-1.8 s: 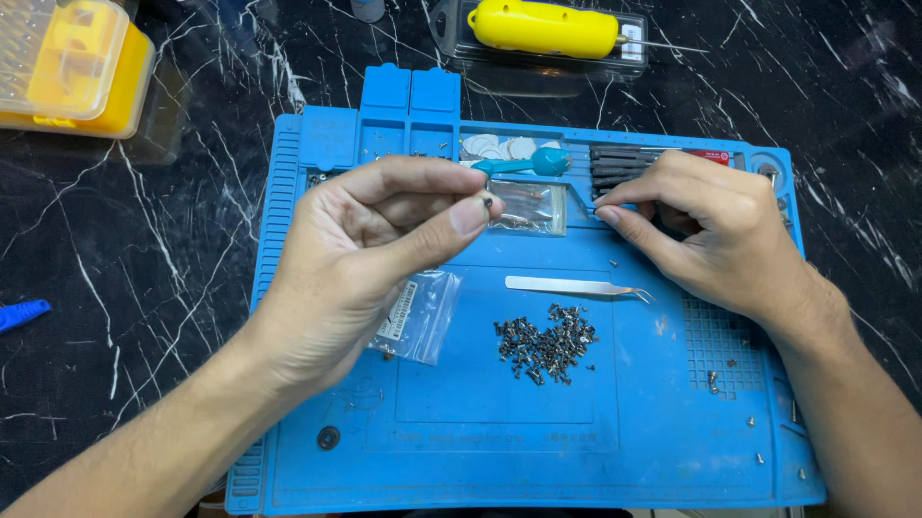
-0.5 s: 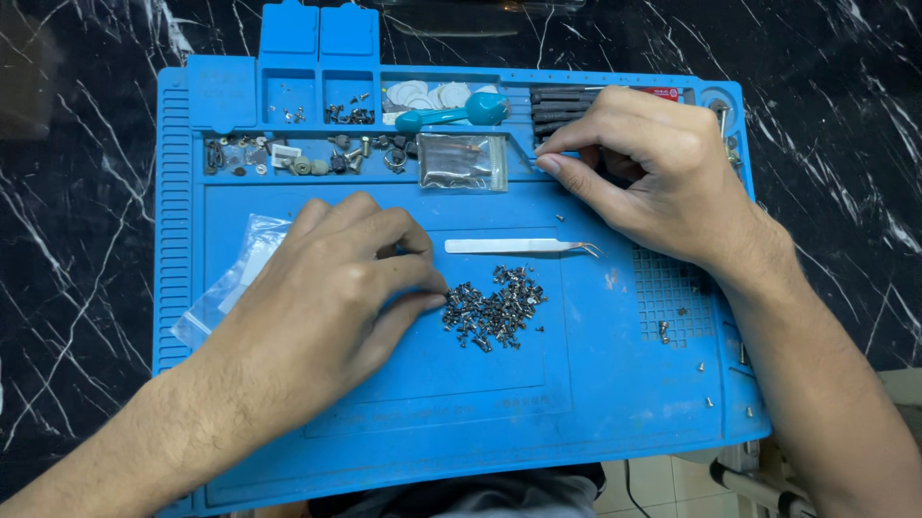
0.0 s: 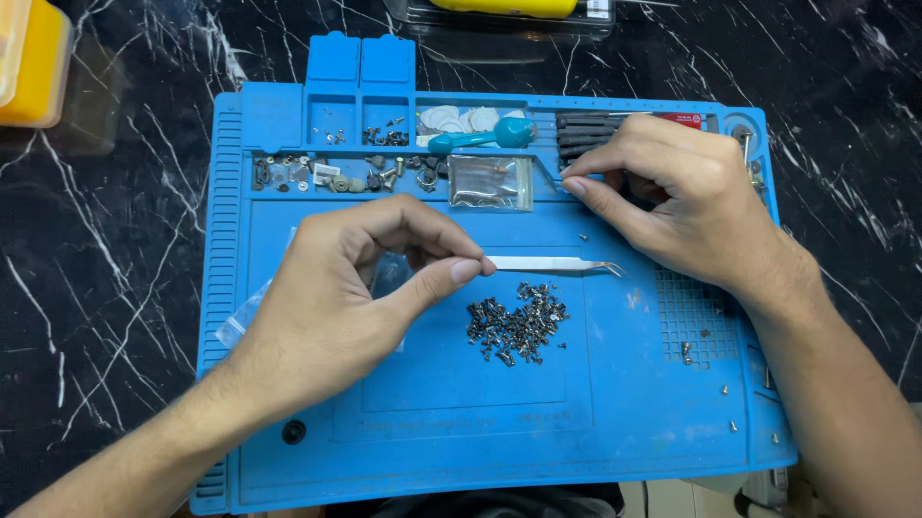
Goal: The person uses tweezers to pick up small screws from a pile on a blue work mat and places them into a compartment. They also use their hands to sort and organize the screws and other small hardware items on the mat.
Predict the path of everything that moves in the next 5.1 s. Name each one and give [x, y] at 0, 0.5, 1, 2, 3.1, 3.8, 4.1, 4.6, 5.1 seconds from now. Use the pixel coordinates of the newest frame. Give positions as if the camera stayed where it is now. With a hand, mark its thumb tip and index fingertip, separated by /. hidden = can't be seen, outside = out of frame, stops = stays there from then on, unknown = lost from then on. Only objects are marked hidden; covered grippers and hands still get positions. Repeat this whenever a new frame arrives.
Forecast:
left hand: [473, 262]/[483, 257] [479, 259]/[465, 173] [484, 268]/[444, 165] [476, 292]/[480, 282] [495, 311]/[491, 308] [484, 265]/[484, 273] [491, 268]/[502, 262] [503, 289]/[490, 219] [481, 254]/[471, 204]

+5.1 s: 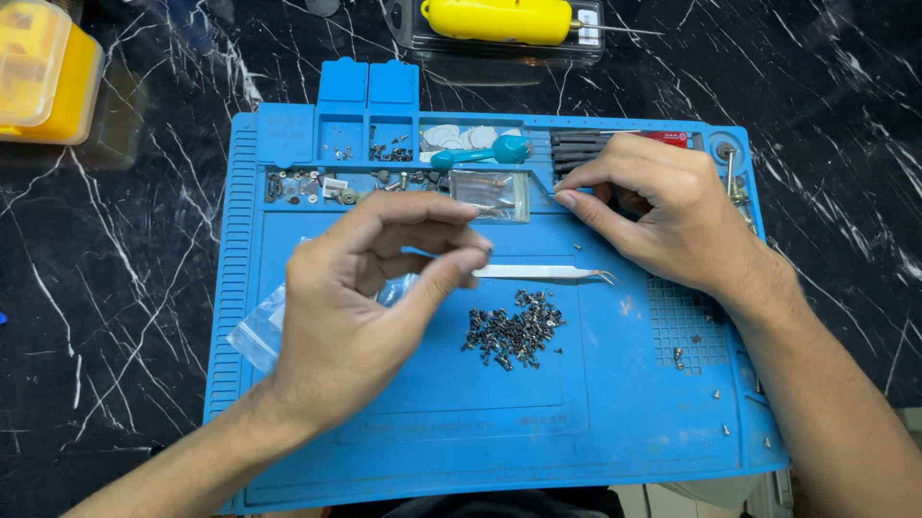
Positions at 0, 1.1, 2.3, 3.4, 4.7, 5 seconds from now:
left hand: [478, 258]/[468, 213] [550, 322]/[524, 299] [534, 320]/[521, 312] [534, 294]/[532, 294] [535, 256]/[549, 288] [517, 238]/[531, 258]

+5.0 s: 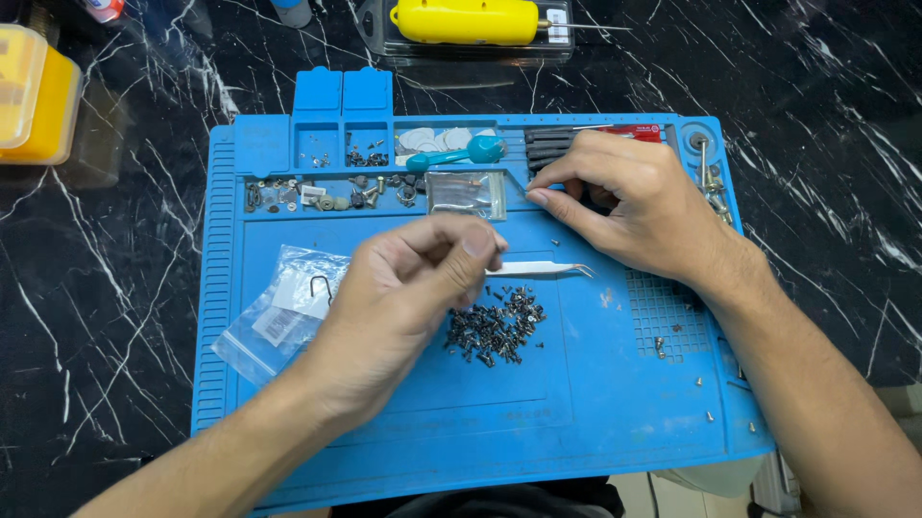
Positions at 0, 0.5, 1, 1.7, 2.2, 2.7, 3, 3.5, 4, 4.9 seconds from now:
left hand: [486, 235]/[503, 254] [369, 135]/[361, 133] [533, 315]/[524, 301] [507, 299]/[521, 300] [505, 282]/[517, 294] [522, 298]/[526, 293] [537, 313]/[521, 303] [541, 307]/[520, 296] [535, 300]/[522, 296] [532, 281]/[543, 289]

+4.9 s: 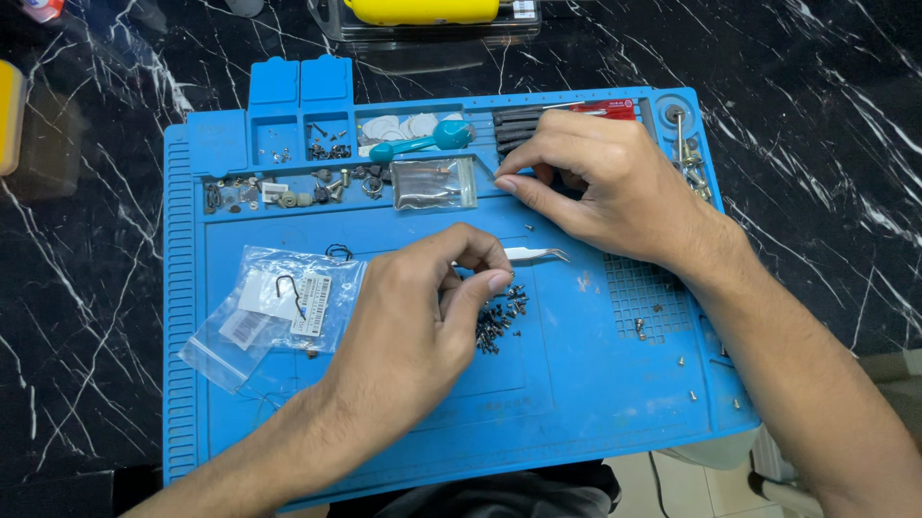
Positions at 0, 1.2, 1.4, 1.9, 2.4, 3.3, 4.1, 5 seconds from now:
small black wire hooks: [339, 253] [339, 253] [339, 253] [339, 253] [339, 253] [339, 253] [339, 253] [318, 256]
left hand: [502, 271]/[514, 279] [301, 127]/[303, 119] [317, 136]/[316, 134] [510, 295]/[488, 293] [460, 300]/[480, 305] [478, 321]/[492, 297] [299, 120]/[305, 134] [405, 273]/[366, 275]

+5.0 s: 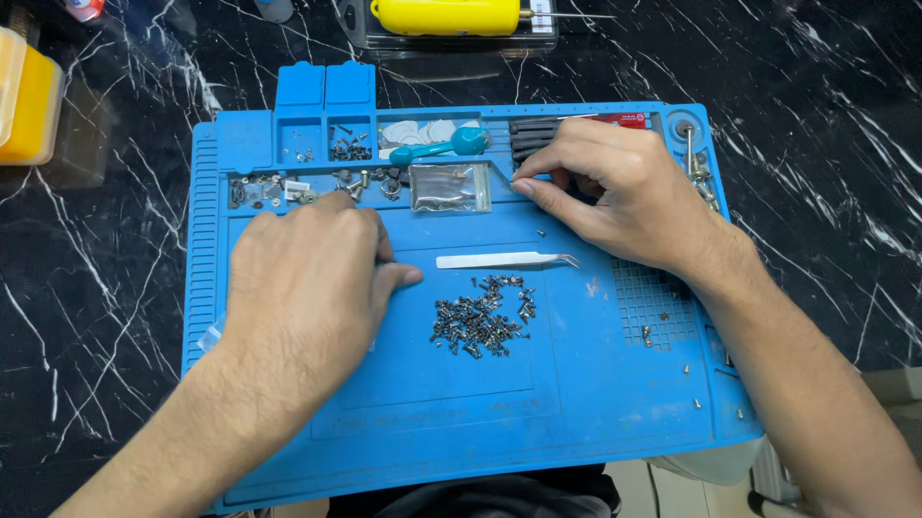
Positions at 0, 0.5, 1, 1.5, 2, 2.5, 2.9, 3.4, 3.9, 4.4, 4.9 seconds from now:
silver curved tweezers: [504, 259] [501, 258] [502, 252] [501, 241] [502, 241] [503, 241] [503, 239] [502, 238] [516, 231] [498, 238] [499, 237]
clear zip bag with barcode label: hidden hidden [228, 275] [257, 287] stops
left hand: [416, 273]/[377, 274] [336, 309]/[314, 243] [407, 260]/[373, 267] [499, 316]/[490, 308] [535, 318]/[513, 306] [529, 314]/[513, 302] [531, 301]/[527, 298] [546, 302]/[544, 306] [527, 277]/[520, 276] [329, 134]/[336, 134] [298, 143]/[339, 130]
right hand: [517, 187]/[519, 177] [505, 273]/[507, 257] [505, 267]/[505, 244] [505, 250]/[507, 229] [503, 249]/[509, 234] [503, 251]/[509, 236] [506, 246]/[514, 232] [514, 236]/[509, 231] [510, 238]/[515, 233] [503, 251]/[507, 232] [505, 250]/[507, 231]

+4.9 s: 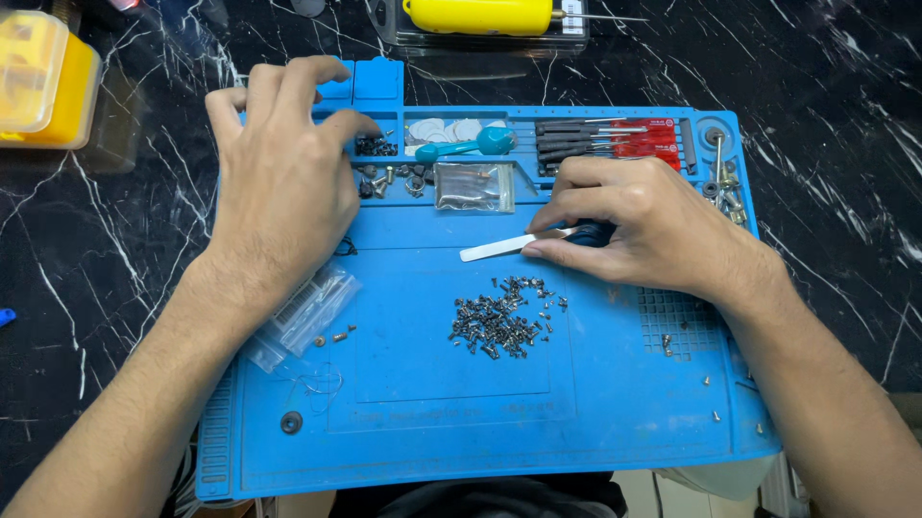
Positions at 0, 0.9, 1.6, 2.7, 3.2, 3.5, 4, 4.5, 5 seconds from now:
left hand: [325, 139]/[366, 127] [334, 139]/[343, 148] [335, 161]/[375, 113] [499, 291]/[493, 278] [506, 286]/[510, 277] [570, 318]/[584, 310] [571, 311]/[580, 306] [570, 326]/[588, 275] [366, 127]/[360, 127]

